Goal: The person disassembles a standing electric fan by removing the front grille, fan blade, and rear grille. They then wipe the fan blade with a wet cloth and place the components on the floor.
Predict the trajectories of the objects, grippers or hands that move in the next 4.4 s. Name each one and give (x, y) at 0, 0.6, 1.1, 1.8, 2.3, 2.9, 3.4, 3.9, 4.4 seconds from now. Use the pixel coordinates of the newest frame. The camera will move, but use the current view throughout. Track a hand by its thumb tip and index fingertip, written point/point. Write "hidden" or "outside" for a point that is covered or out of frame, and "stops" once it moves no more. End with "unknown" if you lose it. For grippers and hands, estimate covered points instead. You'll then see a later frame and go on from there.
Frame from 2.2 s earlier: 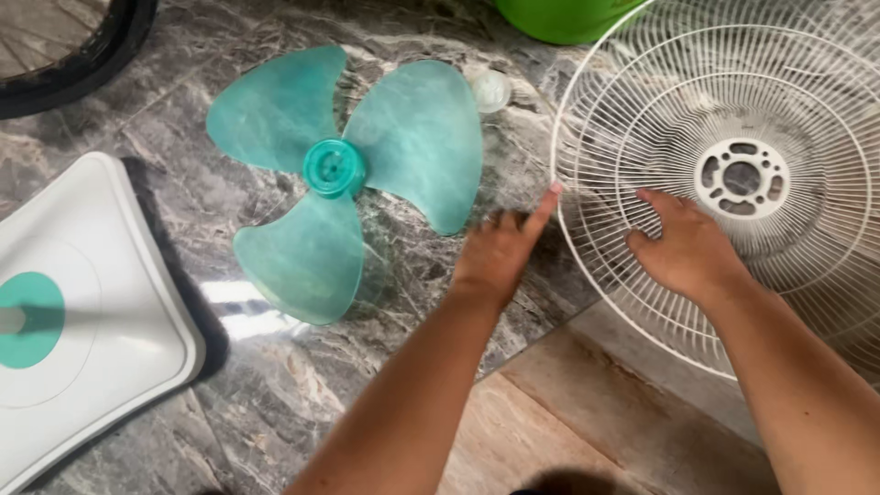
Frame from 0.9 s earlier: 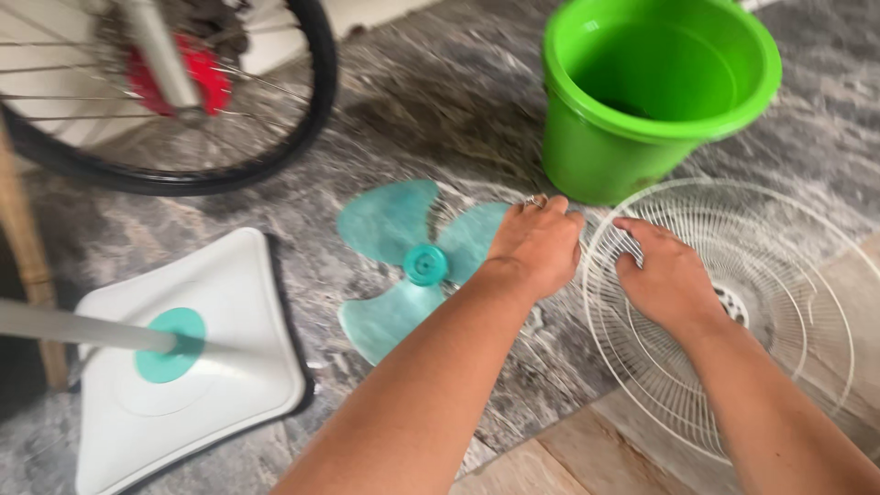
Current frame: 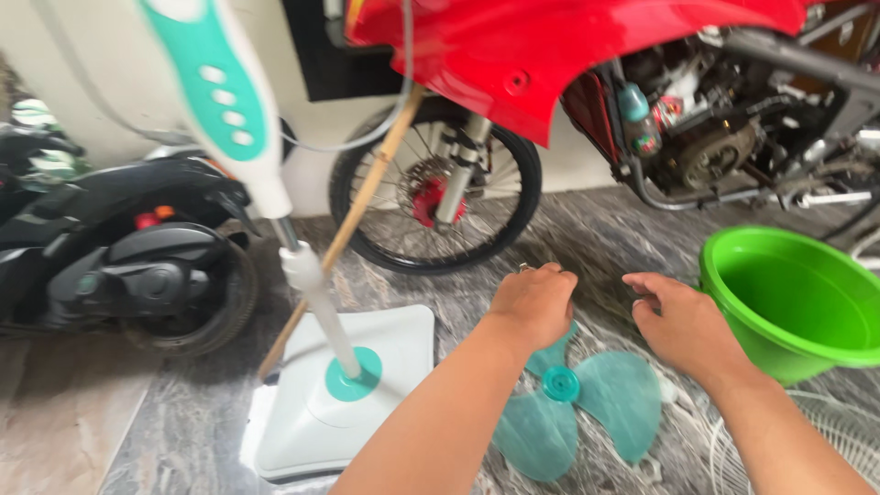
white and teal standing fan: (254, 172) (254, 172) (254, 172) (227, 14) (255, 33) (296, 93) (303, 109) (303, 102) (292, 103)
left hand: (561, 304)/(560, 296) (527, 228)/(507, 241) (342, 128)/(332, 143) (227, 80)/outside (283, 69)/outside (279, 208)/(270, 165) (337, 266)/(331, 257) (331, 244)/(311, 246) (334, 266)/(331, 259)
right hand: (642, 303)/(629, 277) (594, 236)/(581, 206) (465, 138)/(453, 110) (350, 114)/(331, 79) (316, 126)/(309, 80) (188, 62)/outside (165, 75)/(202, 32) (156, 65)/(201, 17) (155, 71)/(183, 26)

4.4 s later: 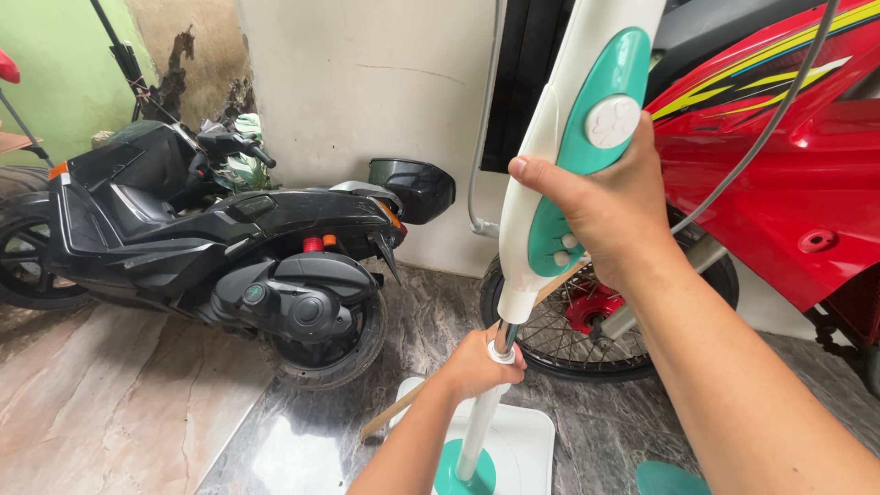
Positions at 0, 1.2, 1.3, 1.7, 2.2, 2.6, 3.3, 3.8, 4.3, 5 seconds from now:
white and teal standing fan: (564, 199) (542, 248) (540, 251) (540, 262) (561, 261) (557, 266) (560, 262) (555, 261) (556, 267) (568, 224)
left hand: (522, 376)/(520, 366) (524, 359)/(512, 334) (524, 357)/(510, 337) (532, 347)/(507, 332) (543, 377)/(524, 329) (539, 382)/(537, 356) (542, 364)/(508, 338) (537, 367)/(511, 331) (535, 365)/(509, 339) (529, 337)/(511, 335)
right hand: (514, 168)/(552, 121) (540, 190)/(581, 173) (543, 196)/(586, 175) (547, 215)/(594, 181) (514, 333)/(526, 311) (504, 324)/(516, 302) (515, 292)/(538, 273) (507, 286)/(527, 274) (508, 299)/(529, 282) (521, 273)/(546, 261)

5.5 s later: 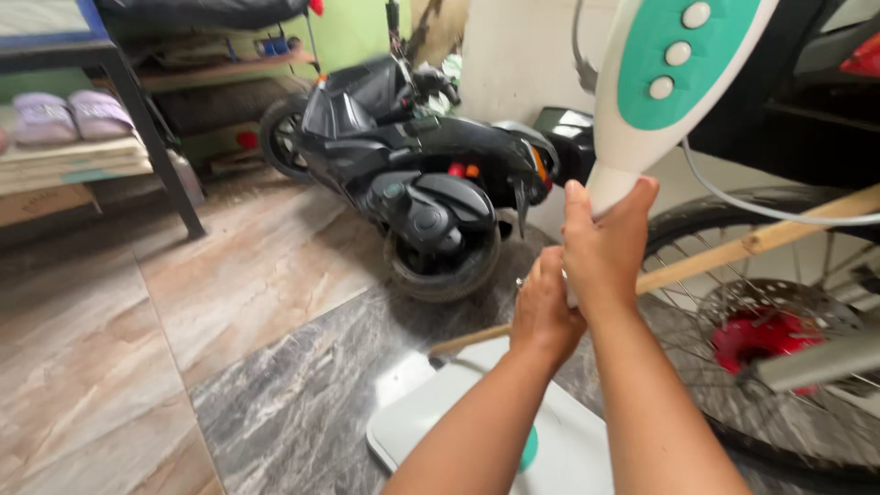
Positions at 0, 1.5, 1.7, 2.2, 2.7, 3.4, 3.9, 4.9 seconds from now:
white and teal standing fan: (646, 110) (679, 115) (673, 118) (683, 124) (672, 134) (668, 148) (648, 190) (645, 183)
left hand: (588, 296)/(567, 252) (592, 301)/(555, 257) (578, 308)/(580, 248) (590, 318)/(563, 268) (575, 307)/(571, 246) (566, 316)/(562, 271) (564, 304)/(559, 254) (563, 298)/(562, 254)
right hand: (574, 177)/(619, 172) (572, 183)/(613, 184) (573, 184)/(614, 184) (579, 191)/(614, 195) (572, 195)/(607, 198) (567, 206)/(603, 206) (556, 235)/(595, 234) (556, 235)/(590, 231)

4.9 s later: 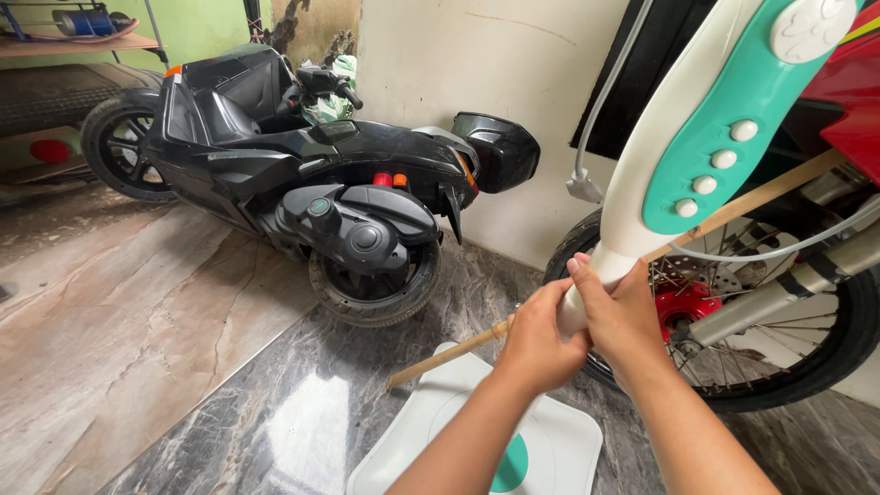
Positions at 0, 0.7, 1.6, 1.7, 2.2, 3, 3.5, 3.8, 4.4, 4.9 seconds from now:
left hand: (593, 329)/(578, 282) (605, 327)/(568, 292) (596, 333)/(579, 286) (589, 321)/(559, 289) (595, 330)/(575, 285) (583, 339)/(595, 303) (588, 329)/(573, 288) (590, 328)/(568, 273) (598, 323)/(571, 293) (598, 332)/(575, 289)
right hand: (575, 264)/(597, 254) (571, 261)/(590, 255) (572, 262)/(595, 248) (570, 263)/(593, 251) (574, 261)/(601, 256) (568, 271)/(582, 270) (566, 267)/(581, 267) (566, 270)/(589, 267) (566, 270)/(580, 270) (571, 266)/(586, 259)

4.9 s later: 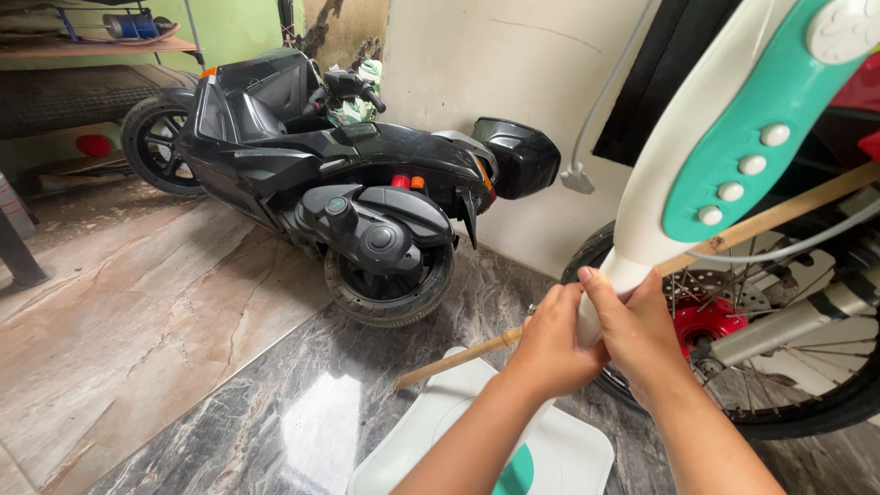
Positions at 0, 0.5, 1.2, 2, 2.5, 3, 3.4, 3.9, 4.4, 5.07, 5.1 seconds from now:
white and teal standing fan: (674, 216) (671, 214) (673, 218) (670, 216) (676, 214) (689, 217) (676, 232) (669, 230) (666, 225) (666, 236) (666, 239)
left hand: (613, 341)/(590, 297) (612, 347)/(602, 299) (602, 339)/(591, 304) (623, 346)/(620, 291) (614, 346)/(579, 304) (621, 368)/(592, 293) (591, 283)/(579, 217) (648, 286)/(626, 252) (647, 280)/(623, 258) (656, 288)/(636, 257) (659, 288)/(638, 252)
right hand: (587, 272)/(604, 267) (588, 271)/(607, 267) (586, 273)/(610, 270) (587, 276)/(608, 269) (590, 275)/(612, 265) (597, 288)/(595, 280) (575, 311)/(588, 293) (568, 329)/(588, 312) (574, 331)/(582, 306) (572, 329)/(602, 312) (571, 327)/(606, 312)

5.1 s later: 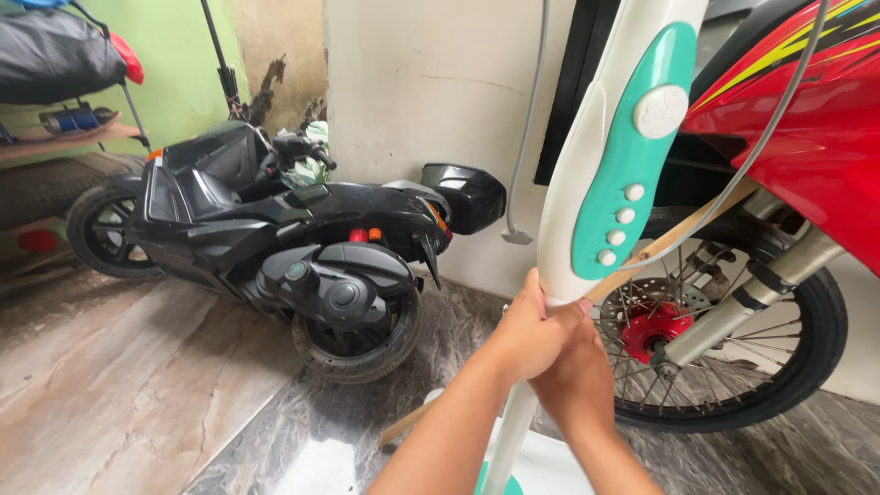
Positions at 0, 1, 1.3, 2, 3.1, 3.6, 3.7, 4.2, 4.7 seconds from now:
white and teal standing fan: (590, 254) (588, 247) (590, 246) (595, 245) (601, 244) (602, 261) (578, 255) (539, 264) (539, 264)
left hand: (588, 300)/(568, 270) (586, 295)/(564, 278) (585, 293)/(561, 275) (590, 295)/(567, 279) (598, 294)/(569, 281) (594, 320)/(551, 292) (574, 327)/(539, 286) outside/(695, 441) outside
right hand: (528, 346)/(557, 327) (525, 355)/(550, 333) (526, 355)/(543, 314) (532, 365)/(558, 334) (541, 361)/(560, 342) (568, 421)/(578, 361) (592, 474)/(586, 410) outside outside

